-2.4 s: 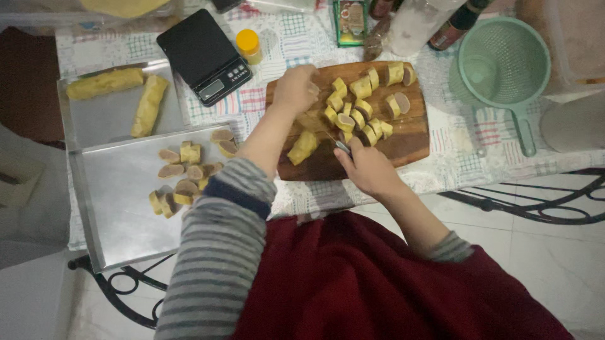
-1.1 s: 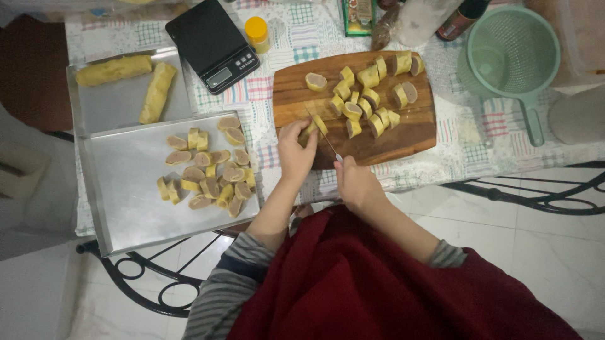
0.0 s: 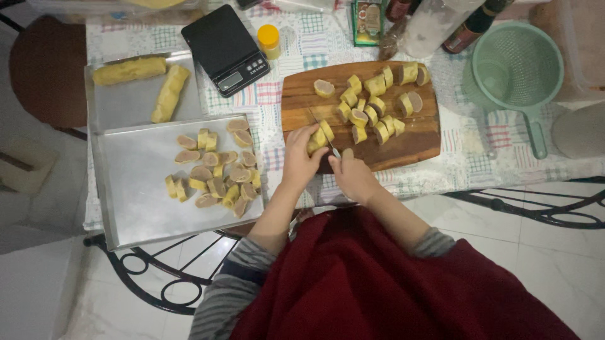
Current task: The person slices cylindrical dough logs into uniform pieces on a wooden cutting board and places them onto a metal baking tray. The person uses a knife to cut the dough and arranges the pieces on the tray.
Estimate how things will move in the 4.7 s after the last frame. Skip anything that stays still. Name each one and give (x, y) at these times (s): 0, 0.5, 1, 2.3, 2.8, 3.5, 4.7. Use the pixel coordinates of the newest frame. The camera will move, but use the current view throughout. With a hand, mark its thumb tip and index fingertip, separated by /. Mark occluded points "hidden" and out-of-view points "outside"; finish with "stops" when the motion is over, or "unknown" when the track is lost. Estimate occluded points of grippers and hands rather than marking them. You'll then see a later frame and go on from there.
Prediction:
kitchen knife: (330, 144) (340, 145) (341, 144) (332, 136) (343, 149) (344, 152) (342, 155)
oval filled dough slice: (327, 129) (327, 129) (327, 129) (310, 95) stops
left hand: (325, 150)/(315, 127) (334, 146)/(328, 123) (335, 145)/(327, 125) (319, 96)/(311, 101) (309, 105)/(296, 92) (331, 142)/(323, 129) (333, 148)/(323, 130)
right hand: (333, 157)/(345, 161) (346, 165)/(357, 168) (346, 162)/(358, 167) (336, 150)/(349, 150) (356, 176)/(364, 178) (353, 181)/(363, 183) (345, 171)/(354, 179)

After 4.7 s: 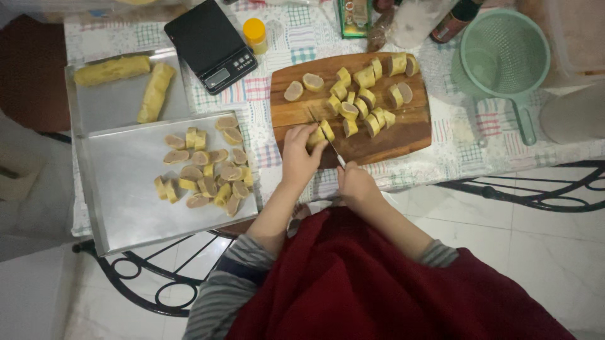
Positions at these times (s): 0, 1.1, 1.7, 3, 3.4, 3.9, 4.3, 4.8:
kitchen knife: (335, 151) (344, 138) (334, 146) (325, 137) (327, 139) (341, 134) (336, 133) (419, 86)
short yellow dough log: (317, 136) (321, 121) (314, 129) (313, 131) (309, 129) (314, 117) (316, 120) (313, 130)
yellow dough log: (156, 93) (156, 93) (156, 93) (156, 93) (156, 93) (156, 93) (156, 93) (142, 72)
left hand: (325, 145)/(315, 127) (318, 138)/(331, 114) (317, 138)/(309, 122) (318, 138)/(312, 126) (316, 138)/(308, 126) (319, 144)/(326, 122) (309, 135)/(320, 113) (156, 84)/(126, 64)
right hand: (339, 167)/(348, 174) (350, 150)/(362, 150) (342, 168)/(355, 169) (337, 159)/(347, 165) (340, 161)/(350, 167) (346, 145)/(357, 148) (349, 143)/(362, 139) (416, 111)/(424, 109)

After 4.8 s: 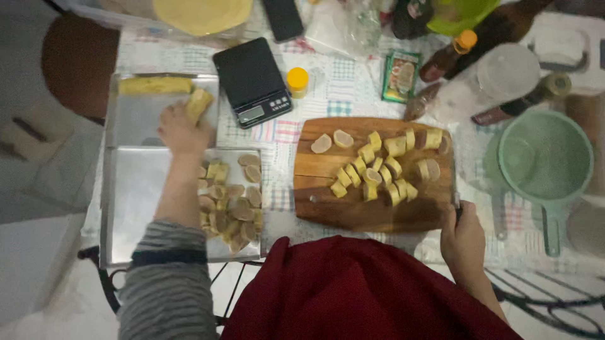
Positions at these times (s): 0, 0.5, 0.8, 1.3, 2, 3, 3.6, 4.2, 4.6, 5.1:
kitchen knife: (456, 184) (462, 195) (463, 192) hidden hidden hidden hidden hidden hidden (422, 166)
yellow dough log: (194, 110) (194, 112) (201, 105) (307, 179) (299, 194) stops
yellow dough log: (155, 86) (155, 86) (155, 86) (155, 86) (155, 86) (155, 86) (155, 86) (167, 91) (158, 90) (137, 82)
oval filled dough slice: (343, 139) (343, 139) (343, 139) (343, 139) (343, 139) (344, 136) (139, 105) hidden hidden hidden
handful of filled dough slices: (432, 153) (432, 153) (432, 153) (430, 152) (434, 147) (432, 149) (363, 115) (188, 117) (182, 121) (182, 121)
left hand: (204, 123)/(182, 102) (197, 127)/(185, 111) (203, 122)/(193, 100) (314, 198)/(299, 183) (333, 161)/(342, 126) (338, 148)/(341, 131) (137, 107)/(129, 101) (140, 99)/(137, 74) (159, 99)/(154, 78) (138, 93)/(123, 79)
right hand: (449, 208)/(456, 206) (456, 221)/(471, 220) (461, 212)/(476, 209) (416, 179)/(421, 157) (429, 161)/(441, 139) (422, 165)/(426, 135) (342, 131)/(337, 97) (176, 131)/(160, 107) (198, 111)/(195, 88) (398, 143)/(404, 127)

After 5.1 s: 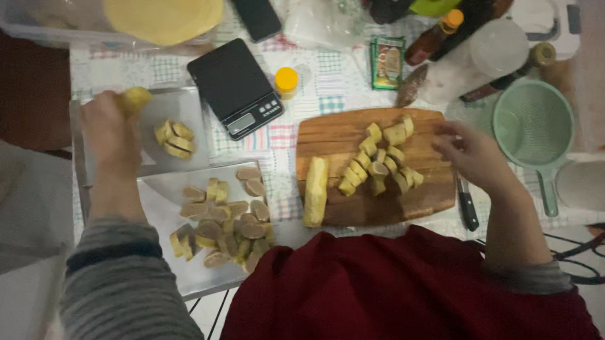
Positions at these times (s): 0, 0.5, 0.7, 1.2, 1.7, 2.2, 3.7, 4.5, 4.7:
yellow dough log: (128, 101) (342, 104) (359, 123) (350, 132) stops
handful of filled dough slices: (398, 131) (404, 140) (404, 141) (410, 133) (234, 114) (167, 124) (159, 129) stops
handful of filled dough slices: (407, 178) (407, 178) (407, 178) (407, 178) (407, 178) (416, 185) (212, 106) (208, 114) (208, 114)
handful of filled dough slices: (364, 158) (364, 158) (364, 158) (364, 158) (364, 158) (364, 158) hidden (372, 157) (383, 157)
left hand: (136, 115)/(118, 101) (346, 126)/(333, 104) (361, 137)/(359, 109) (417, 137)/(400, 106) (254, 116)/(244, 99) (178, 118)/(161, 102) (163, 149)/(132, 130) (370, 193)/(354, 152) (373, 199)/(390, 143)
right hand: (437, 145)/(438, 128) (427, 154)/(411, 127) (423, 160)/(410, 138) (426, 154)/(427, 123) (382, 159)/(380, 126) (417, 209)/(437, 162) (201, 120)/(205, 98) (395, 168)/(380, 126) (394, 206)/(397, 155)

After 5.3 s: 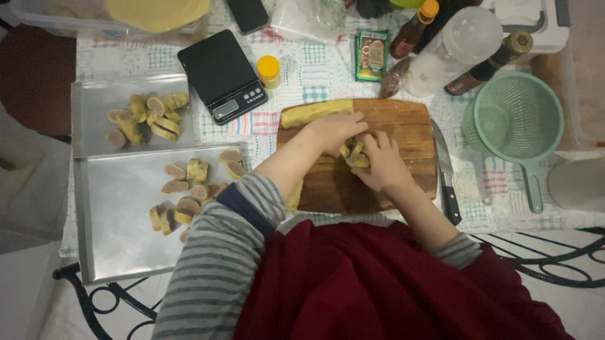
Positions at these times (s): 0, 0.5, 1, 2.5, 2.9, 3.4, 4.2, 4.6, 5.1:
kitchen knife: (446, 175) (446, 175) (446, 175) hidden (461, 172) (480, 154) (458, 152) (460, 149) (456, 148)
yellow dough log: (294, 195) (294, 195) (294, 195) (294, 195) (308, 154) (371, 144) (403, 139) stops
handful of filled dough slices: (351, 146) (343, 145) (164, 94) hidden hidden hidden hidden hidden hidden
left hand: (338, 155)/(365, 129) (342, 158)/(349, 140) (180, 100)/(164, 83) (239, 137)/(228, 121) (316, 165)/(296, 140) (373, 154)/(390, 131) (407, 156)/(410, 121) (422, 144)/(429, 125) (422, 143)/(428, 126)
right hand: (355, 172)/(363, 136) (355, 169)/(352, 149) (350, 161)/(346, 143) (305, 75)/(296, 67) (458, 194)/(475, 177) (461, 186)/(470, 177) (432, 190)/(444, 187) (432, 189)/(439, 191) (429, 179)/(433, 190)

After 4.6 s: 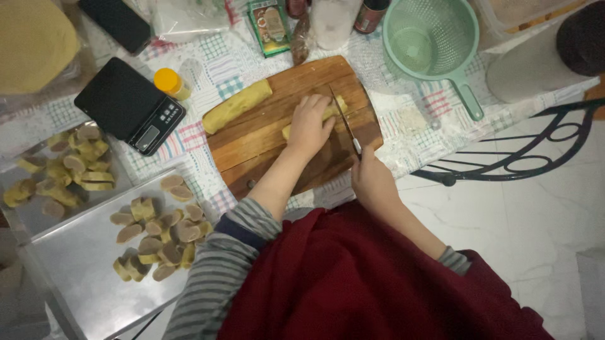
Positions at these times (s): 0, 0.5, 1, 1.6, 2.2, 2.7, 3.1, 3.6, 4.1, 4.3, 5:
kitchen knife: (348, 126) (344, 126) (342, 122) (343, 122) (348, 121) (343, 130) (340, 128) (339, 127) (339, 128) (336, 129) (347, 126)
left hand: (332, 120)/(329, 100) (332, 119)/(329, 102) (333, 120)/(330, 102) (333, 117)/(329, 100) (330, 119)/(328, 87) (328, 122)/(323, 105) (327, 120)/(323, 106) (328, 119)/(324, 107) (329, 120)/(324, 107) (329, 121)/(325, 107) (327, 121)/(340, 101)
right hand: (357, 161)/(365, 159) (351, 152)/(360, 159) (347, 146)/(357, 153) (350, 148)/(357, 157) (355, 145)/(366, 151) (349, 157)/(360, 163) (347, 157)/(357, 163) (344, 155)/(354, 163) (344, 156)/(353, 163) (340, 149)/(349, 156) (351, 140)/(360, 147)

